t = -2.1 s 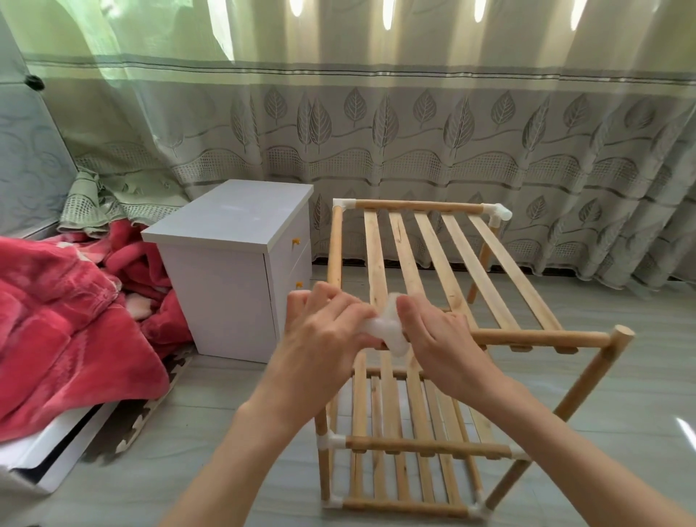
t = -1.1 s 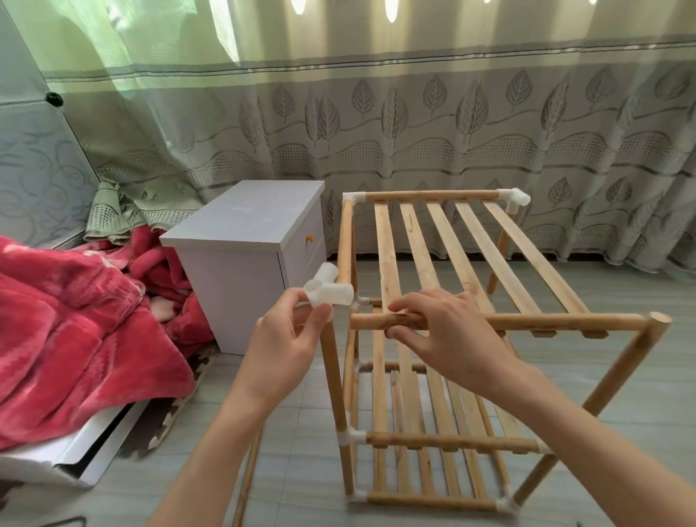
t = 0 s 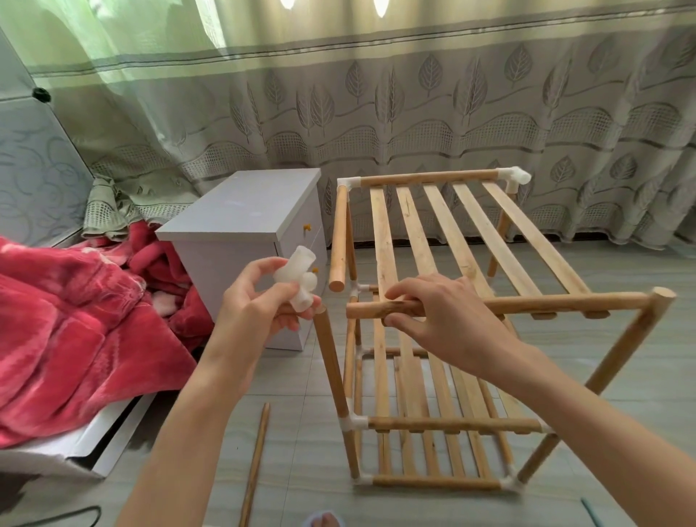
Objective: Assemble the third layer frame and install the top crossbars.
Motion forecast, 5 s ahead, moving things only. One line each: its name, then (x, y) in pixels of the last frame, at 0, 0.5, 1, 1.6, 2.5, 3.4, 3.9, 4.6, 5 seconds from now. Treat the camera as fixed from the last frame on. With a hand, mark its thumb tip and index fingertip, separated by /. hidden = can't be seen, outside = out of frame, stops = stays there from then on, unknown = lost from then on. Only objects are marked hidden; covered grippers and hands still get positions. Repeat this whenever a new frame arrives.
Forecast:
white plastic corner connector: (298, 276) (310, 287) (314, 292) (326, 299) (330, 299) (323, 303) (323, 301) (337, 299) (328, 297)
left hand: (295, 279)/(295, 259) (309, 267)/(311, 281) (309, 264)/(308, 287) (325, 267)/(320, 297) (348, 263)/(340, 276) (325, 255)/(340, 264) (325, 260)/(335, 264) (364, 296)/(358, 271) (365, 299)/(341, 242)
right hand: (378, 309)/(375, 286) (378, 309)/(377, 288) (375, 310)/(374, 293) (379, 301)/(375, 291) (370, 299)/(369, 289) (367, 301)/(364, 295) (367, 304)/(364, 296) (388, 301)/(382, 289) (390, 294)/(382, 280)

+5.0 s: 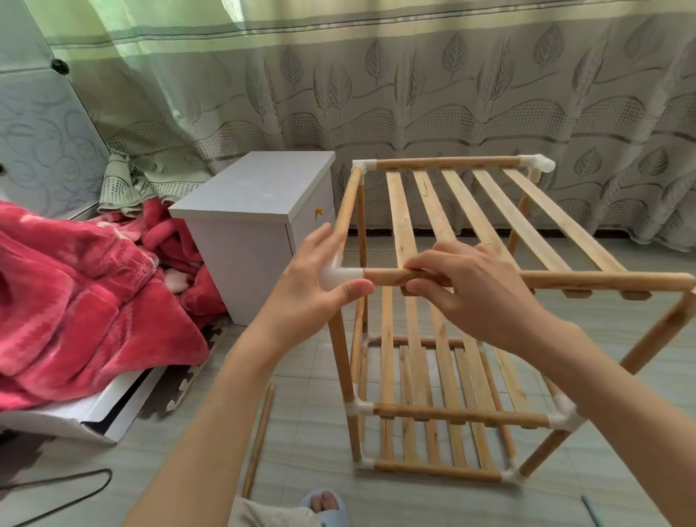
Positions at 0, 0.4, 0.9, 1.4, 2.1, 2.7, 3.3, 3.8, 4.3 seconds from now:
wooden slatted rack: (451, 313) (453, 316) (453, 317) (450, 318) (451, 320) (438, 315) (437, 314) (429, 303) (430, 298)
white plastic corner connector: (338, 277) (351, 282) (356, 285) (354, 289) (360, 290) (332, 273) (321, 250) (391, 163) (391, 163)
left hand: (375, 281)/(353, 223) (347, 216)/(353, 208) (347, 228)/(365, 220) (347, 237)/(345, 208) (342, 240)/(358, 263) (318, 228)/(329, 232) (360, 253)/(302, 221) (407, 246)/(349, 217) (393, 232)/(362, 211)
right hand: (402, 277)/(394, 264) (407, 289)/(402, 276) (400, 290)/(395, 283) (386, 290)/(388, 290) (397, 288)/(391, 280) (465, 293)/(473, 263) (592, 276)/(634, 248) (550, 332)/(543, 320) (448, 339)/(437, 334)

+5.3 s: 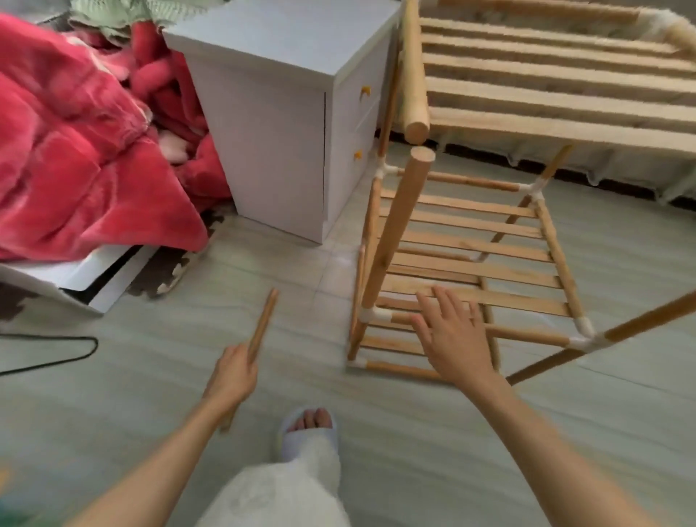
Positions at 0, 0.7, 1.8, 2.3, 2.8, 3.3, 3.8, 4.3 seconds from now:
wooden slatted rack: (489, 217) (489, 217) (489, 217) (489, 217) (489, 217) (489, 217) (488, 258) (504, 264)
wooden rod: (251, 356) (255, 378) (406, 211) (583, 192) (517, 202) (457, 176) (458, 205) (463, 208)
left hand: (248, 365)/(247, 352) (242, 388)/(243, 376) (291, 298)/(336, 261) (614, 204)/outside outside outside outside outside
right hand: (409, 308)/(416, 286) (388, 299)/(396, 292) (508, 324)/(502, 299) unknown

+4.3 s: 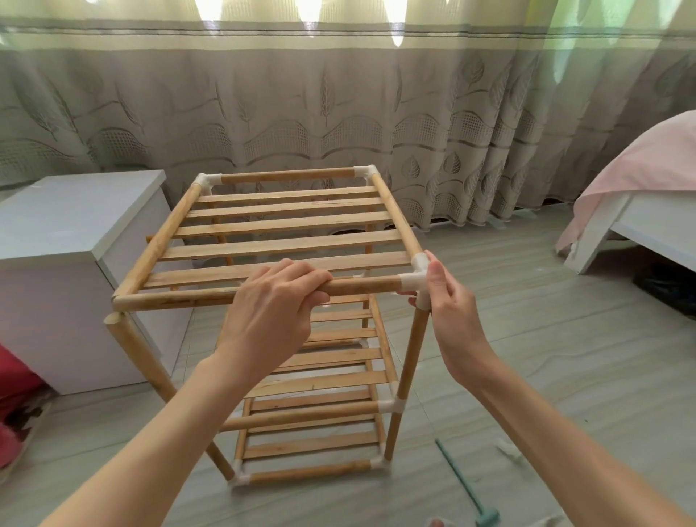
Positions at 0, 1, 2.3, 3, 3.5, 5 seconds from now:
white plastic corner connector: (508, 448) (508, 448) (511, 432) (263, 333) (22, 314) (64, 324)
left hand: (323, 288)/(328, 281) (460, 432)/(480, 395) (464, 481)/(461, 465) (257, 347)/(263, 313) (4, 291)/(18, 289) (60, 344)/(68, 289)
right hand: (432, 260)/(420, 248) (525, 390)/(515, 378) (510, 440)/(516, 435) (266, 357)/(282, 336) (129, 341)/(144, 313) (87, 354)/(88, 328)

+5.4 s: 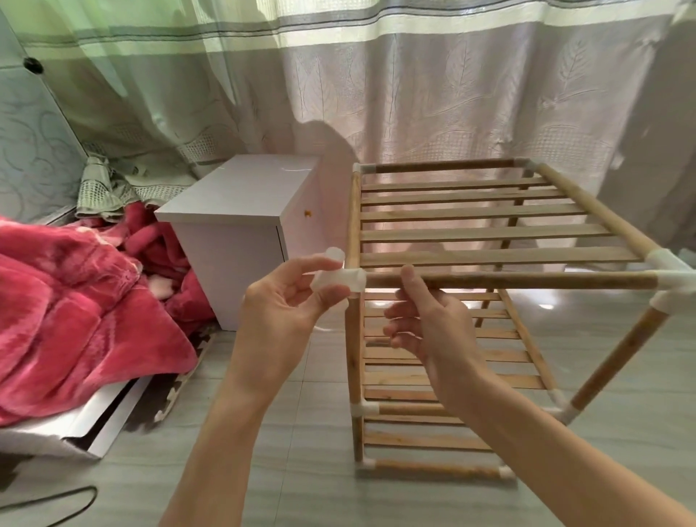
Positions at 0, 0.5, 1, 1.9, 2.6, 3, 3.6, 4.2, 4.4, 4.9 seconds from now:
wooden slatted rack: (457, 315) (457, 315) (451, 314) (456, 316) (458, 319) (456, 319) (458, 318) (456, 316) (440, 312) (453, 306)
wooden rod: (506, 280) (505, 280) (512, 277) (556, 265) (567, 268) (572, 269) (572, 281) (600, 270) (635, 245) outside
white plastic corner connector: (338, 278) (346, 295) (338, 276) (392, 282) (411, 287) (415, 289) (412, 302) (480, 314) (480, 314) (664, 308)
left hand: (351, 288)/(347, 260) (366, 303)/(362, 276) (359, 279)/(347, 252) (378, 307)/(385, 293) (422, 338)/(413, 276) (413, 341)/(410, 273) (421, 334)/(416, 274) (454, 340)/(457, 288) (492, 320)/(505, 282) (568, 309)/(584, 293)
right hand: (402, 271)/(387, 295) (418, 270)/(396, 279) (430, 265)/(406, 268) (478, 258)/(444, 266) (485, 260)/(455, 275) (492, 261)/(462, 274) (485, 278)/(452, 288) (538, 268)/(525, 292) (630, 252)/(606, 269) (651, 279)/(640, 256)

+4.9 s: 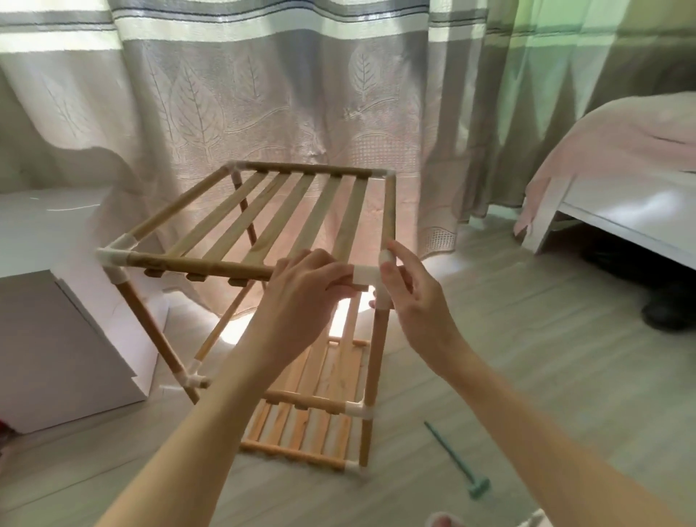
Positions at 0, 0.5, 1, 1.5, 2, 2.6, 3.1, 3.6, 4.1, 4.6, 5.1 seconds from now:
white plastic corner connector: (380, 278) (391, 272) (391, 269) (390, 274) (391, 273) (389, 274) (389, 268) (391, 277) (386, 275) (388, 276) (374, 280)
left hand: (344, 293)/(351, 277) (341, 286)/(353, 272) (344, 277)/(354, 272) (361, 278)/(356, 260) (385, 281)/(363, 259) (384, 279)/(363, 261) (383, 268)/(362, 259) (387, 273)/(363, 263) (413, 277)/(371, 269) (410, 281)/(367, 269) (380, 279)/(363, 269)
right hand: (377, 256)/(376, 237) (398, 253)/(386, 226) (377, 259)/(385, 229) (379, 266)/(399, 234) (382, 257)/(380, 242) (386, 266)/(370, 296) (383, 255)/(364, 287) (399, 211)/(378, 235) (374, 210)/(381, 220) (379, 215)/(382, 223) (387, 250)/(370, 279)

